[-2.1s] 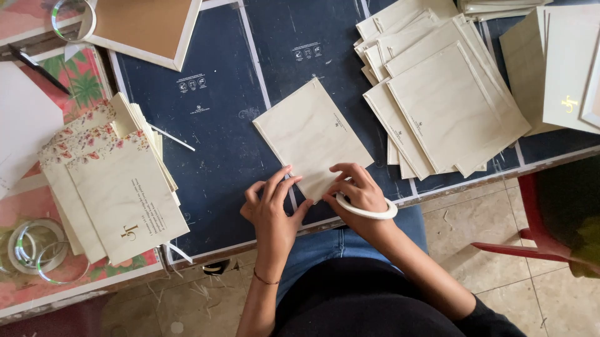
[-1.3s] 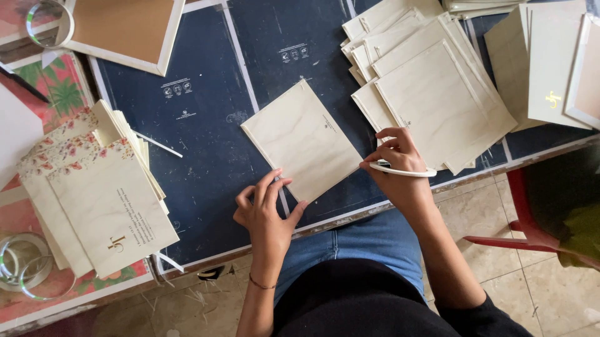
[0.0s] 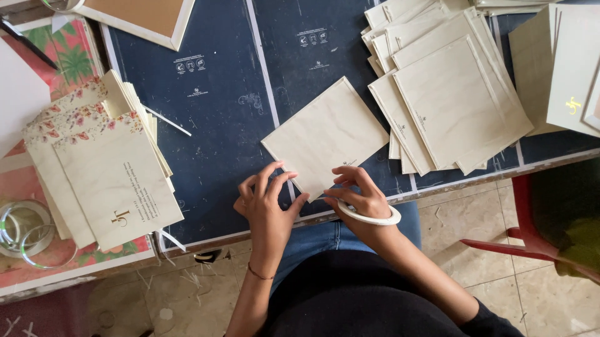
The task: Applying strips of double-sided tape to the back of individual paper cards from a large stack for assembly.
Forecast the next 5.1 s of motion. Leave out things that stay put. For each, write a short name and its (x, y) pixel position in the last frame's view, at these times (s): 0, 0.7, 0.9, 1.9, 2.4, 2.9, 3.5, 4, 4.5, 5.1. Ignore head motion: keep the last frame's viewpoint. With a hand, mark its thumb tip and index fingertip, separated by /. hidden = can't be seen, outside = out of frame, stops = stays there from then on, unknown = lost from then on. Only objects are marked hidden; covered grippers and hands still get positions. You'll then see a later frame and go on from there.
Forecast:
white double-sided tape roll: (369, 213) (382, 182) (426, 155) (374, 186) (383, 208) (410, 230) (516, 188) (428, 199) (338, 212) (373, 204)
cream marbled paper card: (325, 139) (326, 138) (326, 139) (280, 151) (281, 152) (324, 202) (457, 96) stops
cream marbled paper card: (118, 184) (118, 184) (118, 184) (118, 184) (118, 184) (118, 184) (99, 192) (296, 148) (304, 141) (302, 140)
left hand: (307, 196)/(295, 177) (313, 199)/(295, 178) (311, 200)/(294, 179) (332, 175)/(323, 146) (337, 175)/(320, 143) (358, 284)/(366, 215) (156, 192)/(155, 183) (272, 163)/(257, 150) (282, 196)/(278, 192) (289, 200)/(277, 194)
right hand: (325, 196)/(325, 192) (342, 175)/(345, 170) (380, 147)/(385, 144) (339, 174)/(341, 172) (351, 185)/(352, 189) (370, 219)/(386, 211) (476, 151)/(516, 146) (380, 169)/(381, 163) (296, 204)/(299, 202) (331, 190)/(335, 186)

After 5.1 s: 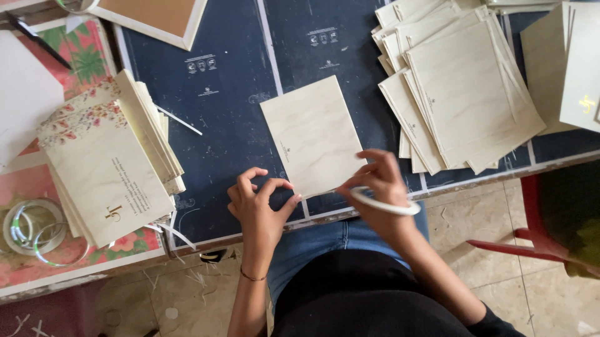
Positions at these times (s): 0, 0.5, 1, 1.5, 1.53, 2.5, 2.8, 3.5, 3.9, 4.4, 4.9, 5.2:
white double-sided tape roll: (385, 202) (409, 188) (355, 218) (364, 214) (364, 214) (405, 207) (405, 217) (404, 241) (403, 260) (404, 249) (386, 259) (411, 257)
cream marbled paper card: (314, 138) (316, 137) (333, 139) (325, 136) (325, 136) (321, 143) (324, 140) (324, 141) (325, 140) (321, 138) (319, 139) (314, 140)
left hand: (299, 198)/(288, 192) (299, 197)/(288, 191) (309, 186)/(300, 184) (295, 188)/(289, 176) (290, 187)/(286, 175) (352, 189)/(361, 165) (353, 184)/(365, 160) (354, 179)/(366, 155) (355, 177)/(366, 154) (333, 199)/(341, 165) (333, 198)/(338, 163) (327, 200)/(335, 158)
right hand: (343, 188)/(346, 183) (371, 171)/(380, 171) (316, 200)/(321, 199) (321, 196)/(323, 193) (321, 197)/(324, 194) (371, 179)/(374, 181) (374, 182)/(377, 185) (368, 205)/(370, 209) (357, 233)/(358, 235) (353, 227)/(360, 229) (336, 247)/(342, 251) (353, 262)/(358, 260)

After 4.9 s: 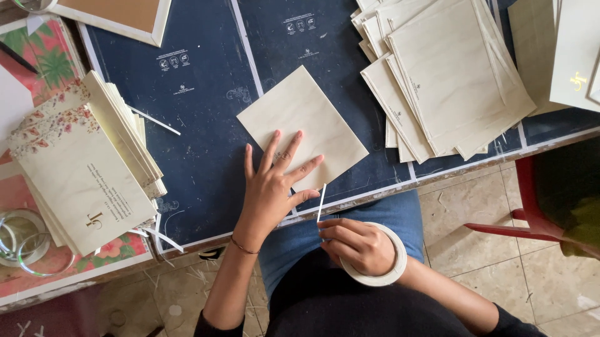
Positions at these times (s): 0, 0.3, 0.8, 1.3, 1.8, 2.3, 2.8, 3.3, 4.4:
white double-sided tape roll: (373, 255) (395, 253) (410, 152) (400, 156) (354, 215) (358, 204) (383, 172) (419, 129) (355, 199)
cream marbled paper card: (302, 134) (296, 135) (290, 137) (289, 137) (317, 129) (316, 130) (317, 130) (315, 130) (289, 131)
left hand: (320, 194)/(323, 158) (314, 196)/(319, 153) (319, 194)/(281, 146) (319, 194)/(281, 145) (301, 183)/(285, 165) (306, 195)/(290, 173) (308, 195)/(289, 175) (306, 192)/(291, 174) (304, 194)/(284, 176)
right hand: (322, 246)/(328, 248) (337, 261)/(342, 258) (361, 138)/(371, 136) (356, 139)/(367, 139) (309, 200)/(308, 196) (315, 189)/(317, 187) (336, 164)/(335, 161) (379, 121)/(381, 120) (314, 185)/(316, 183)

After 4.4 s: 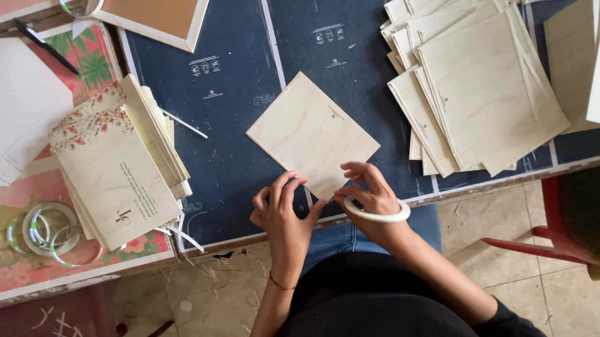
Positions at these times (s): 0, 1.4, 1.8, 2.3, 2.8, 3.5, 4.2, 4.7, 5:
white double-sided tape roll: (377, 210) (363, 210) (372, 213) (377, 207) (371, 194) (428, 112) (405, 144) (406, 170) (414, 177)
cream marbled paper card: (313, 139) (325, 141) (322, 137) (320, 134) (318, 135) (318, 136) (299, 140) (295, 145) (296, 145)
left hand: (325, 201)/(305, 183) (285, 177)/(267, 163) (314, 195)/(300, 184) (316, 197)/(300, 185) (326, 202)/(301, 185) (329, 195)/(302, 187) (276, 197)/(252, 187) (353, 162)/(344, 143) (358, 159)/(339, 141)
right hand: (335, 194)/(337, 191) (332, 201)/(340, 208) (329, 204)/(327, 192) (334, 198)/(336, 196) (332, 187)/(337, 187) (378, 114)/(382, 112) (367, 145)/(369, 144) (367, 160)/(368, 155) (378, 157)/(379, 155)

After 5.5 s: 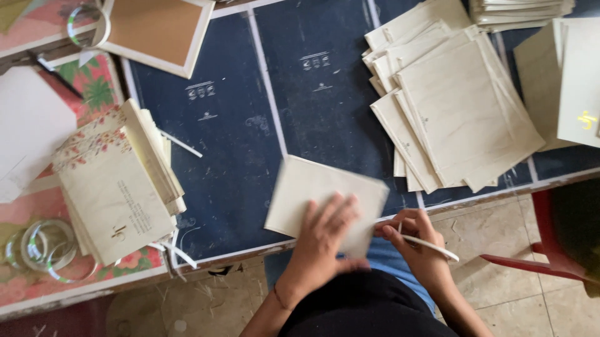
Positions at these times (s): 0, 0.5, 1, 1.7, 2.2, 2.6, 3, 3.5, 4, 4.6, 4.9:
white double-sided tape roll: (427, 246) (461, 234) (543, 200) (357, 223) (347, 226) (403, 195) (394, 200) (351, 237) (356, 223) (396, 209) (439, 191)
cream marbled paper card: (326, 207) (360, 215) (463, 103) stops
cream marbled paper card: (113, 197) (113, 197) (111, 187) (299, 160) (303, 159) (303, 159) (304, 153) (331, 164) stops
left hand: (370, 266)/(360, 213) (205, 179)/(126, 180) (130, 242)/(128, 240) (293, 214)/(287, 211) (300, 222)/(290, 215) (300, 221)/(290, 214) (293, 215)/(283, 207) (302, 207)/(294, 198) (304, 216)/(296, 198) stops
right hand: (385, 230)/(395, 224) (413, 219)/(440, 201) (509, 158)/(553, 151) (312, 220)/(315, 216) (305, 219)/(310, 216) (361, 185)/(367, 182) (360, 188)/(365, 186) (307, 233)/(304, 199) (315, 213)/(322, 211) (354, 196)/(357, 195) (399, 176)/(404, 175)

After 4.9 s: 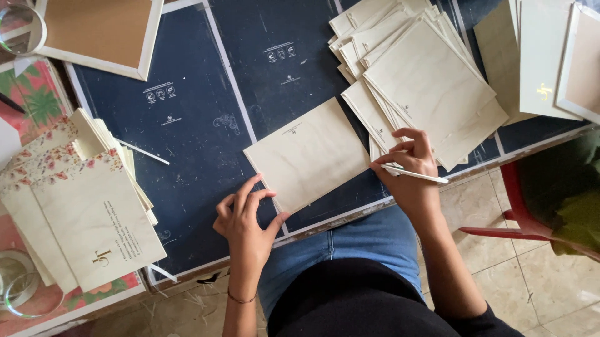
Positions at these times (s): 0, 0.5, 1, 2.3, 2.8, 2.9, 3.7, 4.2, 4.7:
white double-sided tape roll: (413, 174) (382, 197) (330, 232) (361, 173) (366, 156) (364, 159) (332, 223) (339, 212) (330, 193)
cream marbled paper card: (308, 156) (285, 161) (269, 158) (267, 161) (266, 159) (267, 158) (277, 148) stops
left hand: (288, 215)/(274, 198) (245, 211)/(228, 198) (273, 204)/(263, 199) (293, 218)/(267, 203) (293, 220)/(266, 203) (291, 219)/(264, 203) (276, 207)/(263, 201) (285, 211)/(262, 199) (292, 208)/(263, 198)
right hand: (374, 164)/(379, 162) (345, 182)/(349, 184) (289, 232)/(291, 220) (321, 172)/(325, 169) (331, 158)/(336, 153) (331, 160)/(335, 154) (292, 220)/(287, 209) (296, 204)/(297, 197) (293, 200)/(299, 195)

